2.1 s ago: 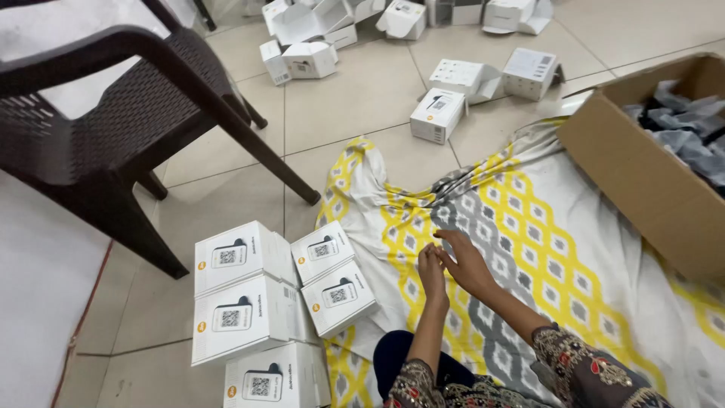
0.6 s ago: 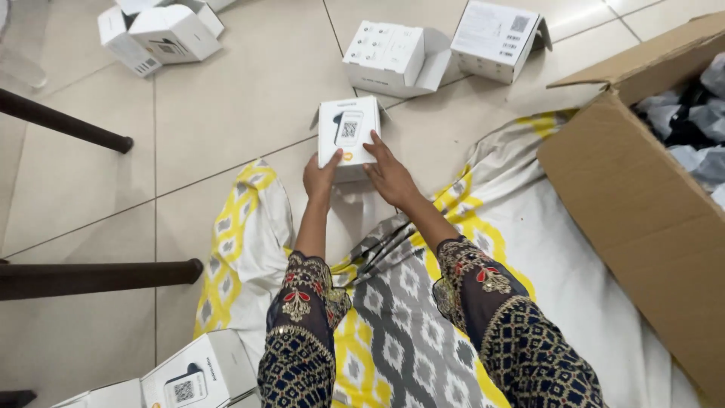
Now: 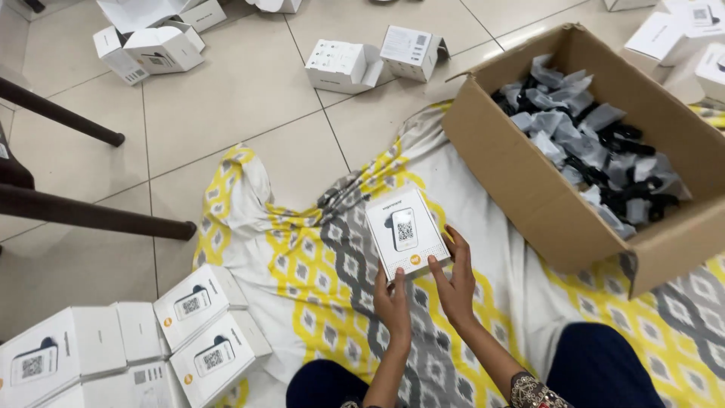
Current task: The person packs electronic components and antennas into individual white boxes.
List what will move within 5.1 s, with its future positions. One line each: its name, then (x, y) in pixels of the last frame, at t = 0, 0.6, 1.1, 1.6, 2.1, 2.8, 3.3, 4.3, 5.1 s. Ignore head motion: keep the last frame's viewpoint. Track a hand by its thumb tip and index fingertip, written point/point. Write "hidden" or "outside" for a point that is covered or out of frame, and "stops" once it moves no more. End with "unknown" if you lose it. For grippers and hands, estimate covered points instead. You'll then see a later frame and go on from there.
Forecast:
white product box with QR code: (406, 233) (440, 295) (443, 285) (450, 279) (449, 296) (447, 284) (436, 279) (444, 281) (442, 273)
left hand: (400, 268)/(382, 255) (409, 298)/(392, 285) (406, 254)/(404, 248) (413, 257)/(407, 239) (418, 271)/(417, 255) (361, 237)/(378, 253) (362, 289)/(373, 285) (418, 306)/(401, 281) (443, 304)/(442, 302)
right hand: (428, 256)/(446, 227) (465, 296)/(467, 280) (470, 293)/(472, 266) (480, 298)/(491, 260) (482, 289)/(483, 268) (496, 274)/(495, 284) (475, 280)/(486, 258) (466, 307)/(475, 269) (468, 303)/(471, 289)

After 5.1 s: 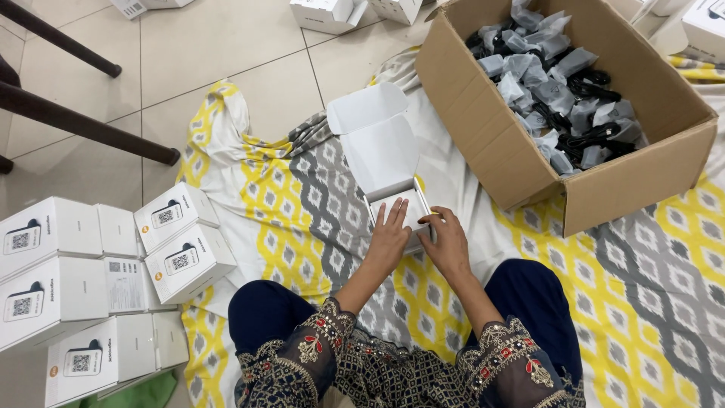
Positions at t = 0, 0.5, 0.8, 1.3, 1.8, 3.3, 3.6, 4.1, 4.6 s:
white product box with QR code: (394, 204) (400, 214) (400, 217) (399, 217) (400, 215) (399, 213) (399, 213) (402, 209) (396, 186)
left hand: (401, 237)/(401, 236) (395, 216)/(393, 211) (398, 197)/(391, 193) (406, 210)/(397, 185) (397, 220)/(398, 185) (383, 209)/(394, 184) (383, 207)/(394, 183) (402, 223)/(398, 177) (525, 124)/(528, 97)
right hand: (420, 236)/(424, 223) (428, 220)/(437, 212) (417, 222)/(429, 205) (418, 236)/(424, 208) (410, 232)/(426, 207) (395, 244)/(402, 246) (394, 244)/(403, 250) (404, 239)/(408, 236) (554, 109)/(555, 103)

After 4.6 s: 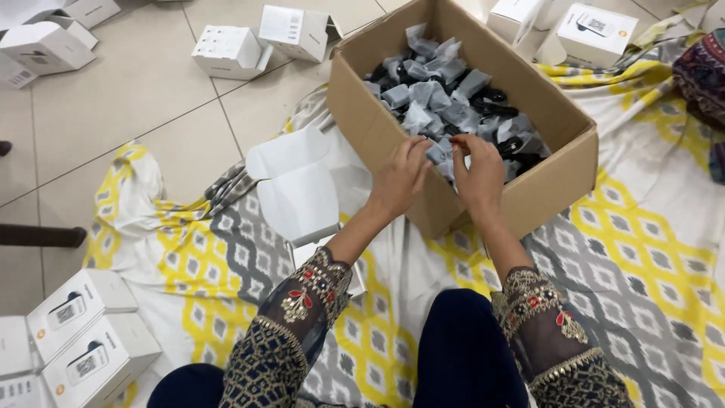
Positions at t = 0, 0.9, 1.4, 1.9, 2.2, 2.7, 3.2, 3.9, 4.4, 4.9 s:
plastic-wrapped power adapter: hidden (463, 153) (373, 192) (343, 263) (352, 266) (360, 263) (354, 259) stops
left hand: (431, 165)/(428, 139) (449, 146)/(450, 142) (380, 200)/(373, 199) (340, 262)/(334, 261) (345, 260)/(337, 254) (352, 257)/(348, 254) (360, 263)/(344, 256) (356, 258)/(342, 255) (358, 262)/(347, 261) (358, 265)/(350, 245)
right hand: (455, 148)/(455, 141) (468, 153)/(488, 132) (424, 192)/(431, 180) (341, 286)/(345, 256) (346, 287)/(351, 261) (356, 281)/(361, 257) (353, 283)/(361, 269) (356, 285)/(360, 280) stops

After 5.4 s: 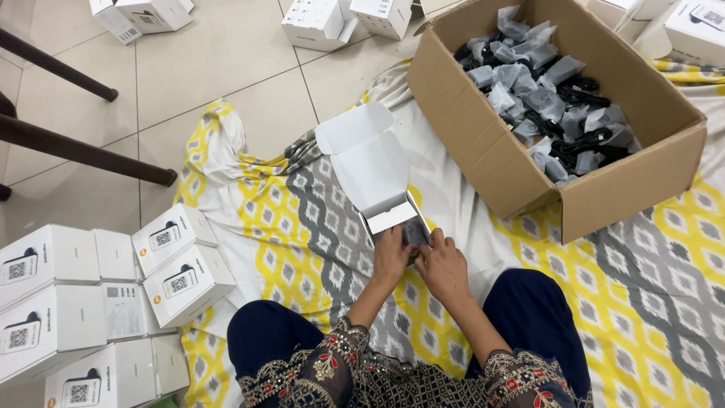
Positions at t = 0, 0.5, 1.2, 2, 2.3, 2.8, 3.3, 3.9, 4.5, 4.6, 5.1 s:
coiled black cable: hidden hidden (562, 108) (564, 103) (483, 159) (403, 249) (392, 259) (375, 257) stops
left hand: (413, 245)/(403, 222) (406, 243)/(406, 234) (539, 111)/(548, 107) (545, 114)/(546, 106) (484, 164)/(479, 157) (403, 251)/(397, 235) (385, 252)/(385, 236) (337, 182)/(349, 178) (347, 200)/(363, 189) (351, 199)/(364, 188) (367, 205)/(367, 190)
right hand: (419, 259)/(422, 253) (417, 260)/(421, 255) (559, 156)/(558, 156) (556, 140)/(577, 121) (516, 156)/(523, 143) (410, 249)/(409, 237) (408, 258)/(405, 237) (410, 154)/(403, 167) (446, 178)/(428, 187) (445, 178)/(431, 187) (440, 186)/(436, 194)

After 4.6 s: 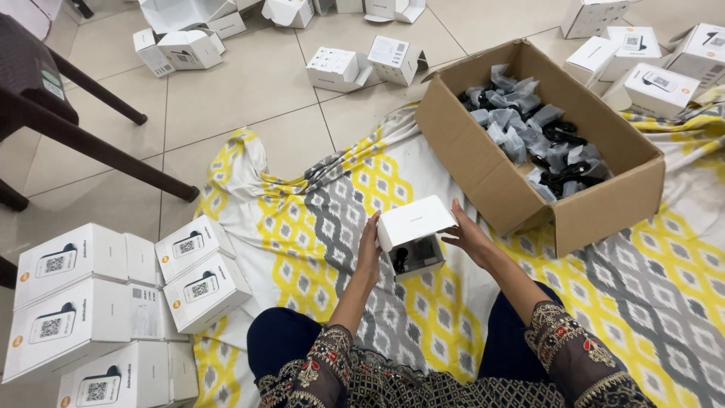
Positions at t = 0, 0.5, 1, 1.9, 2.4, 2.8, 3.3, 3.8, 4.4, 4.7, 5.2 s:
white product box with QR code: (415, 236) (417, 236) (419, 240) (422, 241) (419, 235) (421, 233) (421, 231) (419, 231) (419, 238) (421, 238) (380, 232)
left hand: (370, 218)/(379, 210) (382, 225)/(381, 214) (380, 223)/(384, 217) (398, 241)/(395, 246) (387, 214)/(388, 232) (390, 221)/(390, 229) (390, 231)/(387, 211) (395, 215)/(393, 194) (400, 242)/(404, 242) (405, 237)/(375, 221) (347, 236)/(362, 229)
right hand: (455, 201)/(439, 212) (451, 207)/(443, 219) (448, 210)/(442, 223) (446, 238)/(451, 243) (450, 203)/(448, 213) (451, 211)/(451, 217) (448, 226)/(460, 195) (445, 226)/(436, 187) (432, 252)/(435, 225) (440, 234)/(460, 216) (414, 216)/(405, 212)

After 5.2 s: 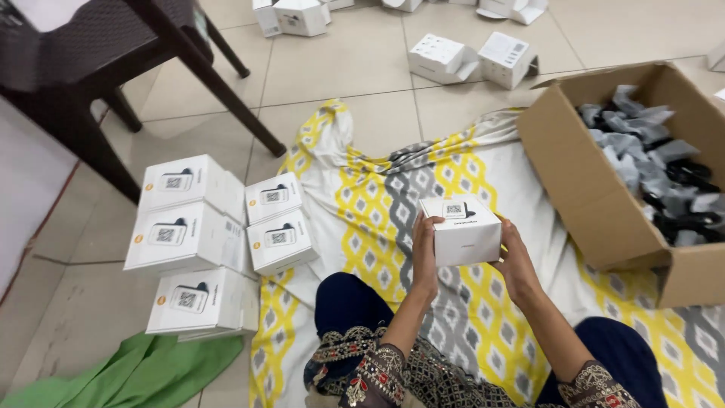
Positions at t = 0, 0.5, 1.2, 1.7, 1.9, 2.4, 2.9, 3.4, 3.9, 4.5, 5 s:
white product box with QR code: (462, 230) (295, 237) (254, 203) (247, 195) (247, 190) (271, 186) (271, 186) (271, 186) (271, 186) (271, 186) hidden
left hand: (429, 226)/(444, 222) (296, 268)/(269, 248) (279, 269)/(260, 230) (271, 271)/(273, 239) (278, 263)/(274, 234) (346, 197)/(342, 180) (527, 73)/(512, 62) (557, 57)/(530, 62) (573, 93)/(544, 95) (516, 101)/(495, 92) (477, 123)/(479, 96)
right hand: (508, 223)/(492, 216) (316, 212)/(315, 207) (272, 232)/(243, 186) (266, 220)/(232, 180) (266, 214)/(235, 181) (329, 168)/(323, 142) (518, 104)/(538, 81) (550, 99)/(563, 77) (582, 132)/(607, 106) (534, 118)/(549, 95) (507, 91)/(532, 48)

